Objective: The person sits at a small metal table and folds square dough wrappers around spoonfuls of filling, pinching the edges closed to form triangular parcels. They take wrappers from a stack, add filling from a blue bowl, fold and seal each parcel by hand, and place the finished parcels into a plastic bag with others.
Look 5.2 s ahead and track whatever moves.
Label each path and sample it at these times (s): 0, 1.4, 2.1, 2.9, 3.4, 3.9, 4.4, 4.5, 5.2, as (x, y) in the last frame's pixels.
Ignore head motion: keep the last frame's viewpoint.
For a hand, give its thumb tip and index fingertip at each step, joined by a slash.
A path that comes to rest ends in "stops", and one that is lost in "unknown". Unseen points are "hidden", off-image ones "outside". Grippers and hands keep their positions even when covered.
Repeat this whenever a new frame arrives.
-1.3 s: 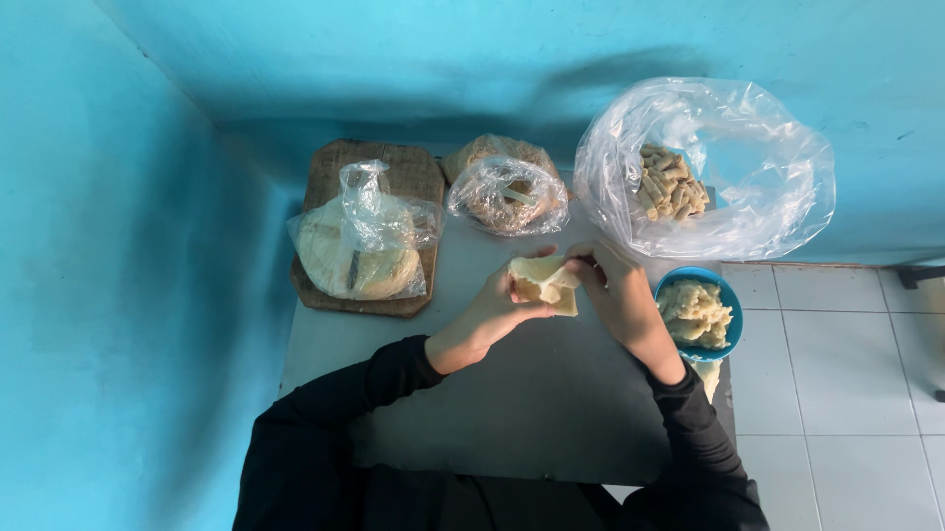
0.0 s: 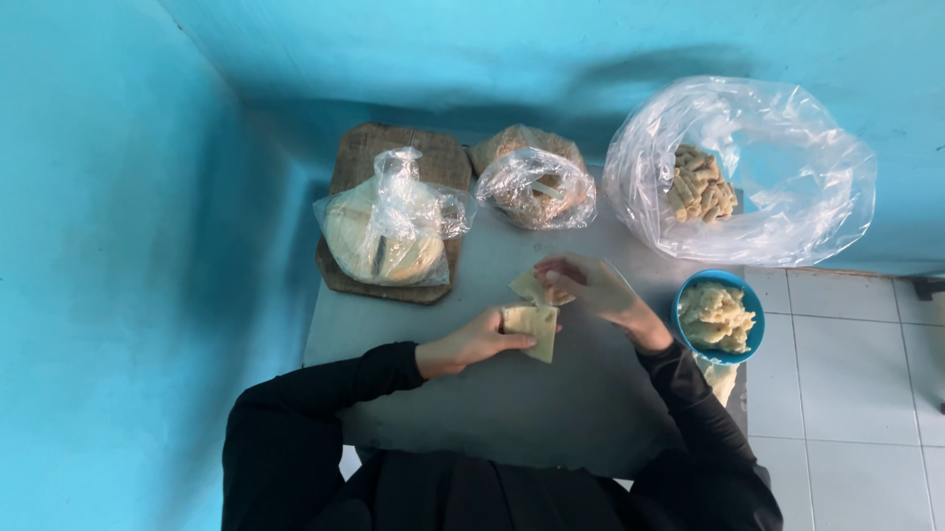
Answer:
stack of dough wrappers: (532, 329) (508, 234) (508, 278) (506, 299) (518, 296) (561, 264) (558, 259) (556, 259) (533, 261)
thin dough wrapper: (539, 288) (552, 265) (541, 274) (537, 285) hidden hidden hidden hidden hidden
left hand: (537, 343)/(556, 319) (534, 256)/(538, 216) (512, 278)/(521, 268) (509, 299)/(517, 288) (520, 276)/(532, 280) (529, 251)/(569, 264) (525, 238)/(569, 252) (525, 238)/(564, 252) (546, 256)/(556, 244)
right hand: (554, 274)/(540, 266) (564, 261)/(558, 253) (557, 288)/(550, 275) (555, 312)/(542, 290) (565, 311)/(551, 290) (548, 299)/(557, 278) (563, 276)/(568, 263) (568, 272)/(572, 260) (553, 276)/(570, 256)

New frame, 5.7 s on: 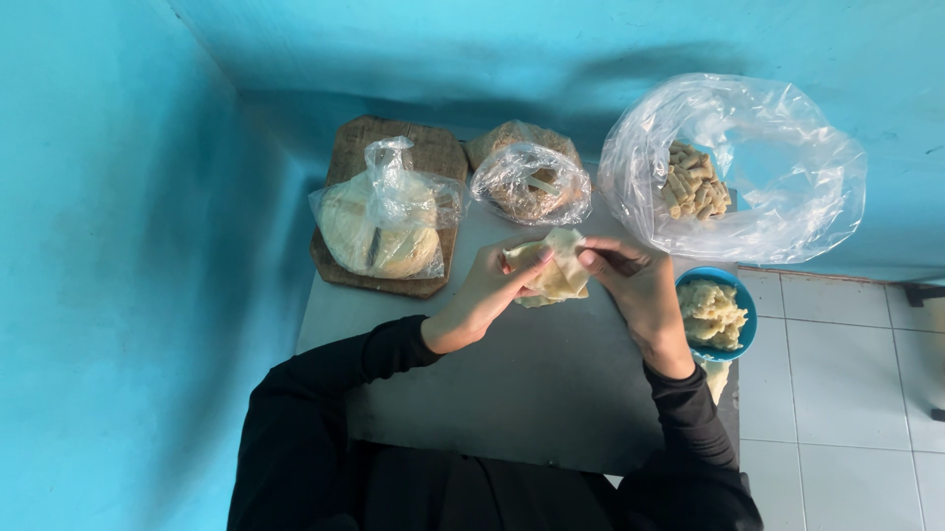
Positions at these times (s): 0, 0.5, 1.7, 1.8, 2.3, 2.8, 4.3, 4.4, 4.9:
stack of dough wrappers: (537, 270) (522, 296) (527, 388) (526, 388) (538, 311) (556, 293) (554, 295) (553, 296) (554, 287)
thin dough wrapper: (561, 257) (565, 250) (538, 297) (538, 297) hidden hidden hidden hidden hidden
left hand: (546, 254)/(556, 240) (513, 284)/(524, 276) (525, 372)/(547, 368) (526, 371)/(547, 367) (502, 282)/(538, 297) (521, 273)/(563, 284) (553, 301)/(563, 289) (554, 301)/(554, 291) (553, 296)/(563, 254)
right hand: (587, 258)/(582, 243) (596, 236)/(583, 229) (540, 338)/(527, 311) (537, 339)/(524, 312) (577, 298)/(570, 281) (554, 318)/(555, 302) (575, 301)/(571, 286) (578, 300)/(572, 287) (580, 308)/(581, 294)

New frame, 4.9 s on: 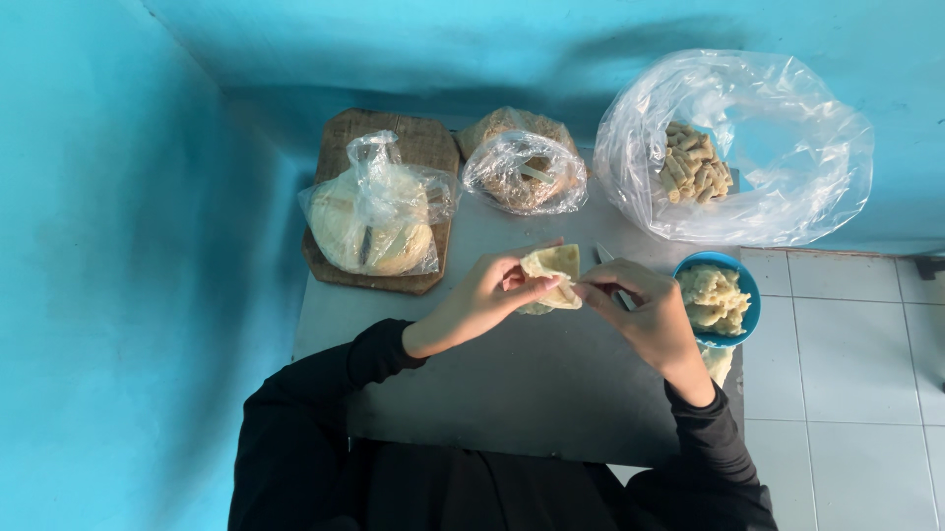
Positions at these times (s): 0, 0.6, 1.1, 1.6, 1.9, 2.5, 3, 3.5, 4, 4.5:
stack of dough wrappers: (554, 274) (560, 271) (561, 276) (566, 271) (565, 267) (566, 270) (567, 271) (571, 279) (574, 286) (570, 291)
left hand: (553, 284)/(562, 241) (556, 304)/(566, 236) (560, 316)/(574, 242) (549, 302)/(570, 244) (549, 297)/(564, 242) (533, 286)/(573, 276) (534, 282)/(564, 253) (554, 306)/(577, 255) (557, 320)/(574, 264) (550, 311)/(574, 266)
right hand: (581, 295)/(581, 281) (558, 299)/(568, 284) (565, 295)/(567, 277) (559, 306)/(566, 288) (559, 299)/(567, 283) (565, 300)/(567, 283) (564, 307)/(570, 291) (570, 309)/(567, 297) (569, 318)/(566, 300) (567, 320)/(562, 299)

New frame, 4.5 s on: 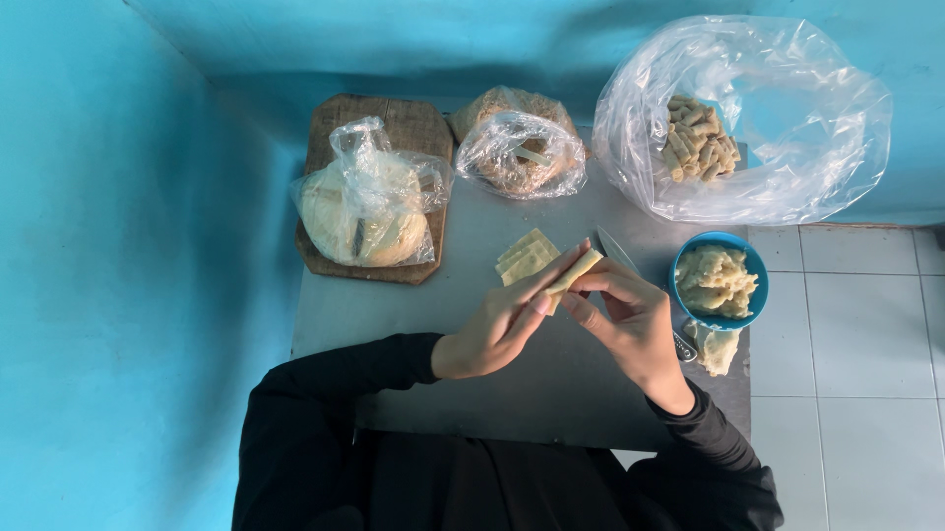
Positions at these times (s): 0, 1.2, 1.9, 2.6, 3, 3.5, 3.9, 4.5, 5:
stack of dough wrappers: (571, 276) (574, 267) (566, 263) (560, 261) (558, 252) (536, 246) (535, 253) (516, 275) (490, 268)
thin dough wrapper: hidden hidden hidden hidden hidden (581, 248) (566, 253) (605, 214) (546, 274)
left hand: (551, 297)/(575, 250) (552, 295)/(576, 247) (546, 283)/(575, 242) (531, 267)/(532, 266) (540, 278)/(530, 265) (515, 232)/(515, 231) (515, 231)/(523, 235) (488, 253)/(493, 258) (459, 249)/(465, 252)
right hand: (569, 306)/(563, 284) (563, 301)/(563, 286) (556, 292)/(564, 278) (551, 286)/(561, 274) (549, 283)/(556, 267) (603, 239)/(602, 232) (578, 252)/(572, 228) (624, 212)/(607, 203) (573, 272)/(563, 248)

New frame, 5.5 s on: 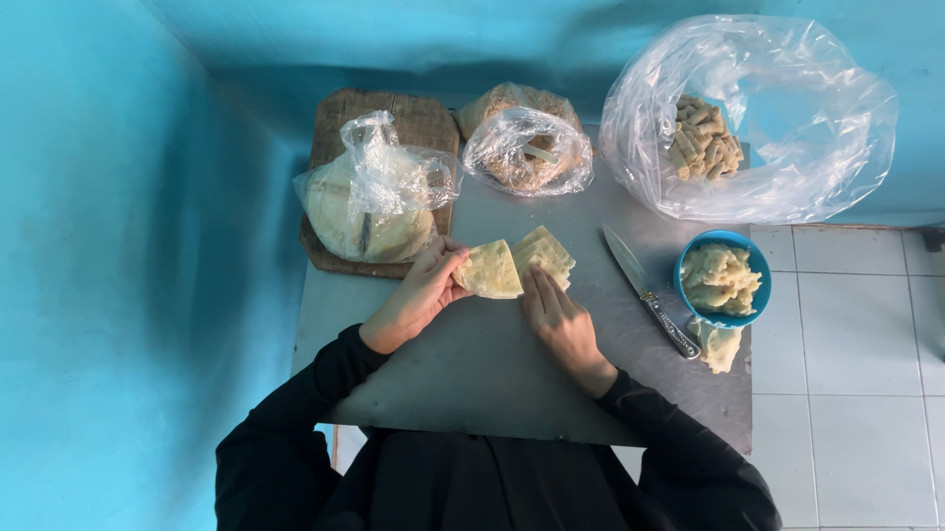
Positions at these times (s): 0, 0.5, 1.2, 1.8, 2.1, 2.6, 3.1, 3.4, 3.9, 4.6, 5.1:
stack of dough wrappers: (490, 271) (493, 276) (530, 258) (529, 256) (540, 278) (510, 278) (506, 312) (503, 320) (493, 309) (487, 303) (503, 293)
thin dough wrapper: hidden hidden hidden (555, 249) (567, 253) (535, 272) (549, 282) (572, 257) (538, 278) (536, 288) (536, 288)
left hand: (460, 250)/(466, 253) (465, 256)/(470, 259) (503, 257)/(508, 257) (503, 243)/(510, 247) (516, 257)/(517, 261) (514, 277)/(498, 260) (505, 309)/(512, 273) (497, 319)/(518, 296) (487, 308)/(507, 289) (481, 300)/(498, 282) (497, 296)/(499, 256)
right hand: (532, 293)/(530, 269) (513, 303)/(524, 277) (525, 292)/(547, 265) (583, 232)/(578, 229) (587, 221)/(586, 217) (558, 255)/(538, 249) (563, 262)/(561, 249) (578, 242)/(577, 228) (538, 305)/(521, 282) (528, 316)/(519, 294) (531, 302)/(545, 282)

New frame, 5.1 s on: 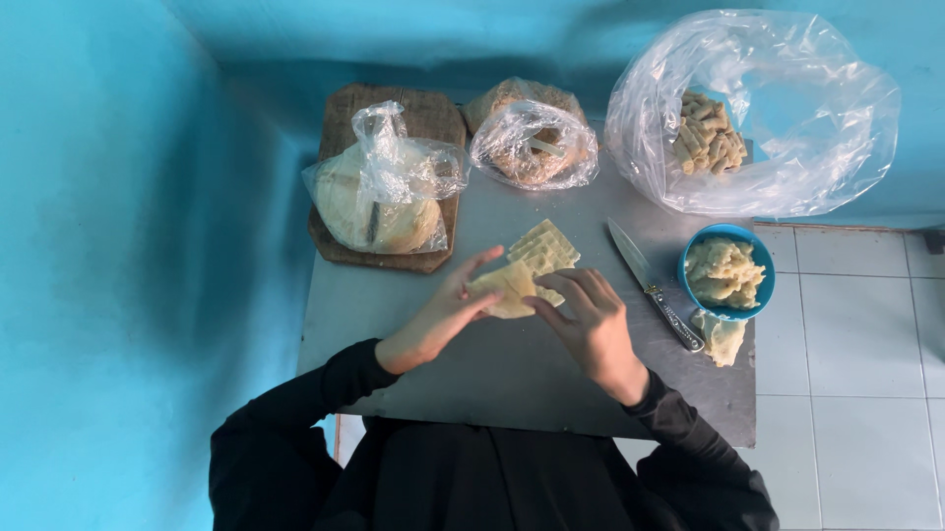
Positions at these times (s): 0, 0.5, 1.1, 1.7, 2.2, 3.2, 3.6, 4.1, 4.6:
stack of dough wrappers: (505, 291) (531, 297) (536, 307) (496, 312) (501, 313) (528, 273) (525, 279) (520, 266) (526, 288)
torn wrapper scrap: hidden hidden (603, 284) (733, 357) (702, 348) (720, 342) stops
left hand: (500, 293)/(501, 253) (528, 304)/(544, 282) (519, 306)/(535, 290) (480, 302)/(497, 288) (481, 299)/(500, 288) (492, 276)/(523, 277) (515, 287)/(535, 263) (504, 275)/(528, 260) (508, 279)/(529, 273)
right hand: (534, 299)/(548, 279) (557, 298)/(560, 283) (626, 281)/(611, 277) (741, 359)/(743, 357) (700, 347)/(706, 344) (525, 307)/(526, 292) (533, 292)/(535, 275) (520, 302)/(519, 282) (539, 283)/(532, 272)

